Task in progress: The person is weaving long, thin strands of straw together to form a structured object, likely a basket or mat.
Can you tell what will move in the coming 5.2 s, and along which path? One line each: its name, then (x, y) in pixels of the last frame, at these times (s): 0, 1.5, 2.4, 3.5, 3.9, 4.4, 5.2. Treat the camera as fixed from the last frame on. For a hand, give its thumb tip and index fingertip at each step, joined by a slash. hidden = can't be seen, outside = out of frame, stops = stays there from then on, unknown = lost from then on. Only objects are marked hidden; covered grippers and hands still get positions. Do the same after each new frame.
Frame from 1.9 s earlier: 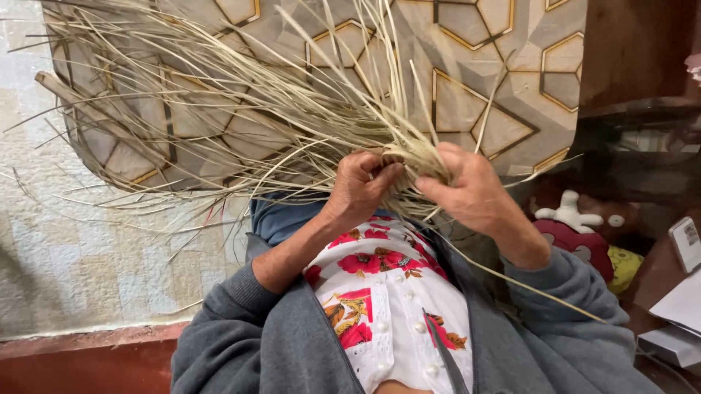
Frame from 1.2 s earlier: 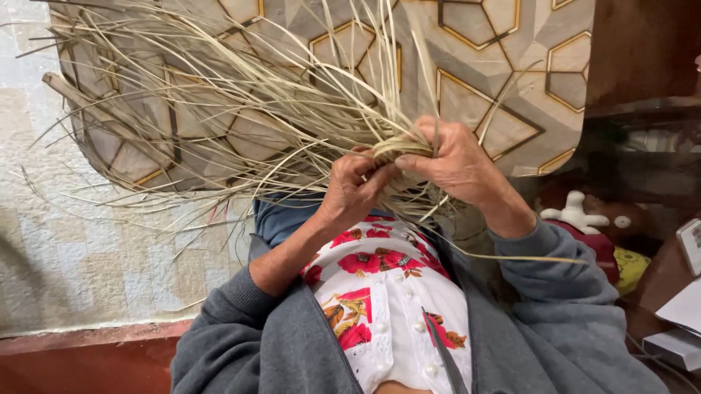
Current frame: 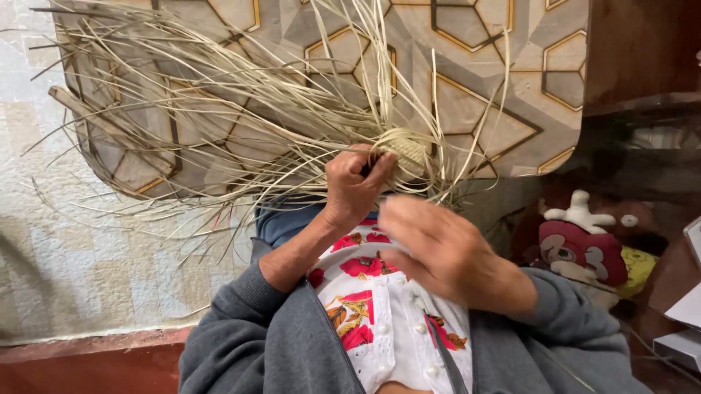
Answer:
partly woven straw piece with long loose strands: (403, 153) (394, 149) (395, 145) (385, 146) (386, 143) (378, 149) (381, 155)
left hand: (393, 156)/(386, 170) (383, 162)/(380, 160) (380, 143)/(364, 159) (362, 152)/(352, 151) (362, 171)/(357, 170) (368, 168)/(371, 166) (376, 158)/(378, 158)
right hand: (386, 255)/(383, 219) (383, 200)/(400, 204) (307, 265)/(305, 258) (390, 168)/(397, 133) (391, 164)/(399, 131) (371, 157)/(361, 147) (365, 145)/(367, 146)

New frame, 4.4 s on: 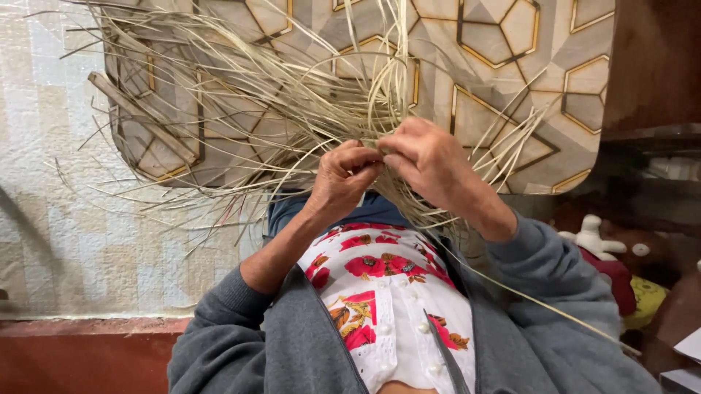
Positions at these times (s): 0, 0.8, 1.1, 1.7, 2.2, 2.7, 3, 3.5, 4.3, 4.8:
partly woven straw piece with long loose strands: (392, 148) (395, 154) (398, 147) (415, 142) (420, 141) (414, 144) (418, 146) (424, 153) (419, 151) (425, 157)
left hand: (380, 167)/(384, 165) (389, 157)/(391, 157) (381, 155)/(388, 147) (389, 155)/(394, 153) (400, 158)/(400, 153) (402, 159)/(404, 157) (397, 154)/(399, 160) (406, 162)/(404, 166) stops
right hand: (385, 155)/(375, 145) (380, 143)/(382, 145) (387, 170)/(391, 166) (410, 163)/(418, 175) (419, 176)/(408, 168) (400, 161)/(397, 149) (400, 181)/(404, 181) (417, 191)/(423, 200) (419, 177)/(424, 166) (433, 198)/(425, 199)

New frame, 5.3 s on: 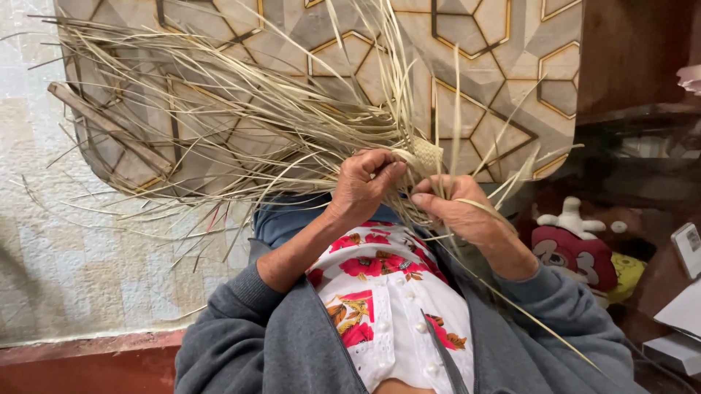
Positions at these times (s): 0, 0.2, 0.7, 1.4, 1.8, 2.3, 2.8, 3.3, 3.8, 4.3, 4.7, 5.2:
partly woven straw piece with long loose strands: (416, 158) (417, 157) (405, 152) (414, 159) (414, 157) (412, 155) (407, 151) (407, 161) (393, 152) (361, 145) (341, 151) (355, 145)
left hand: (402, 165)/(399, 171) (406, 168)/(400, 172) (415, 171)/(405, 181) (401, 160)/(394, 176) (408, 166)/(400, 178) (409, 173)/(400, 182) (406, 167)/(406, 171) (393, 162)/(389, 176) (382, 155)/(372, 164) (357, 160)/(355, 167) (224, 65)/(237, 88) (292, 139)/(283, 161)
right hand: (412, 199)/(416, 198) (429, 186)/(415, 179) (407, 158)/(403, 154) (413, 188)/(427, 161) (425, 187)/(431, 184) (424, 175)/(411, 164) (402, 164)/(403, 154) (413, 196)/(421, 197) (422, 217)/(445, 155) (368, 209)/(387, 179) (361, 210)/(360, 208) (361, 202)/(359, 197)

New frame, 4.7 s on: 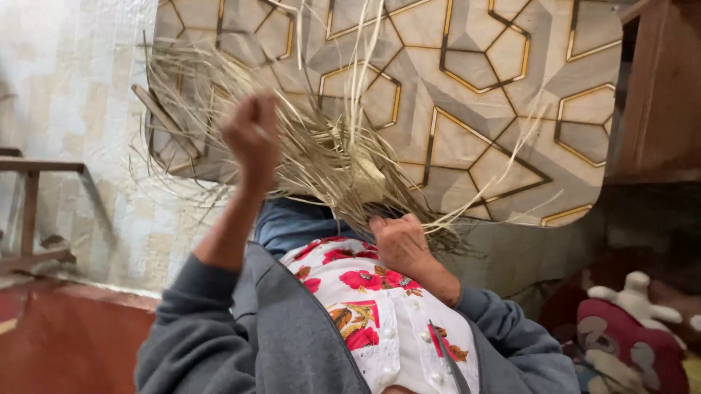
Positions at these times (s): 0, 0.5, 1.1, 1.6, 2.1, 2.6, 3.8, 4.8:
partly woven straw piece with long loose strands: (365, 175) (379, 171) (385, 181) (400, 180) (387, 168) (381, 175) (392, 169) (392, 170)
left hand: (268, 94)/(276, 113) (318, 160)/(308, 178) (367, 188)/(362, 192) (382, 187)/(372, 196) (381, 176)/(370, 182) (379, 183)/(376, 183) (389, 174)/(384, 174) (367, 178)/(356, 182)
right hand: (377, 232)/(376, 230) (378, 225)/(378, 220) (408, 175)/(392, 187) (425, 171)/(414, 173) (393, 183)/(394, 167) (378, 184)/(376, 174) (312, 249)/(298, 245) (394, 191)/(400, 164)

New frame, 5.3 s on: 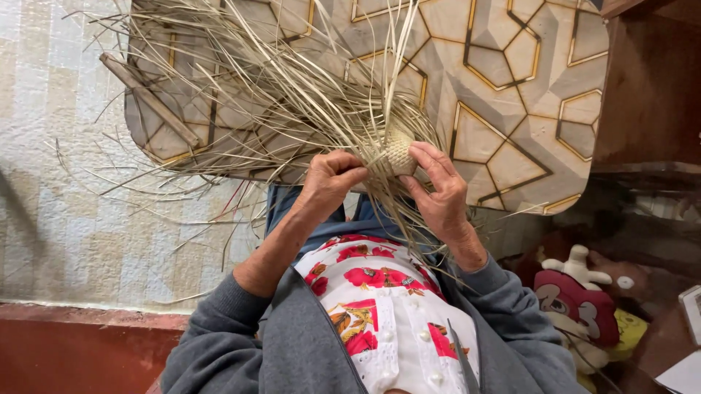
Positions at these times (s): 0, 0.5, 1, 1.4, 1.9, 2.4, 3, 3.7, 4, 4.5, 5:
partly woven straw piece with long loose strands: (394, 153) (393, 152) (394, 150) (396, 150) (417, 145) (419, 146) (412, 144) (419, 152) (421, 153) (417, 152) (427, 156)
left hand: (371, 170)/(369, 170) (382, 171)/(381, 172) (389, 161)/(389, 153) (381, 158)/(387, 158) (392, 155)/(392, 154) (395, 158)/(396, 155) (405, 158)/(403, 162) (399, 155)/(395, 161) (404, 160)/(399, 165) (413, 166)/(408, 170) (407, 159)/(402, 168)
right hand: (399, 174)/(408, 147) (384, 160)/(379, 150) (385, 155)/(385, 153) (387, 169)/(391, 173) (412, 184)/(402, 182) (407, 185)/(404, 183) (406, 159)/(398, 153) (426, 180)/(424, 177) (422, 186)/(418, 182) (408, 169)/(404, 156) (418, 201)/(441, 221)

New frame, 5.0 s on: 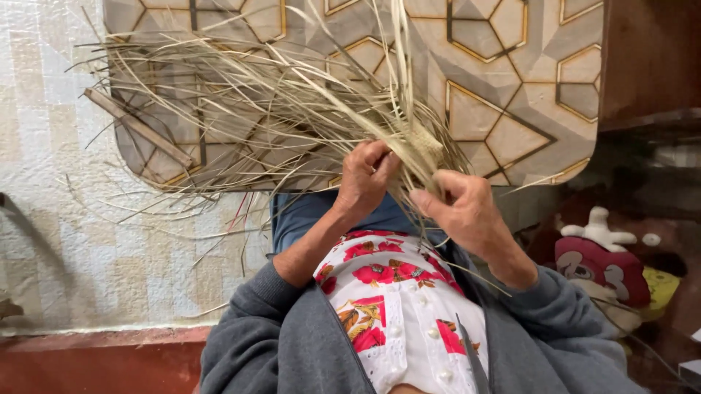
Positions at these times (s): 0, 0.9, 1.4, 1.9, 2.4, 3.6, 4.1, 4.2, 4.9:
partly woven straw piece with long loose strands: (416, 150) (408, 150) (411, 150) (406, 152) (407, 151) (401, 153) (396, 149) (395, 148) (412, 156)
right hand: (411, 198)/(437, 216) (414, 159)/(412, 152) (398, 184)/(417, 193) (409, 172)/(419, 152) (409, 174)/(415, 157) (405, 160)/(405, 151) (390, 159)/(397, 156) (384, 154)/(395, 155) (465, 157)/(480, 123)

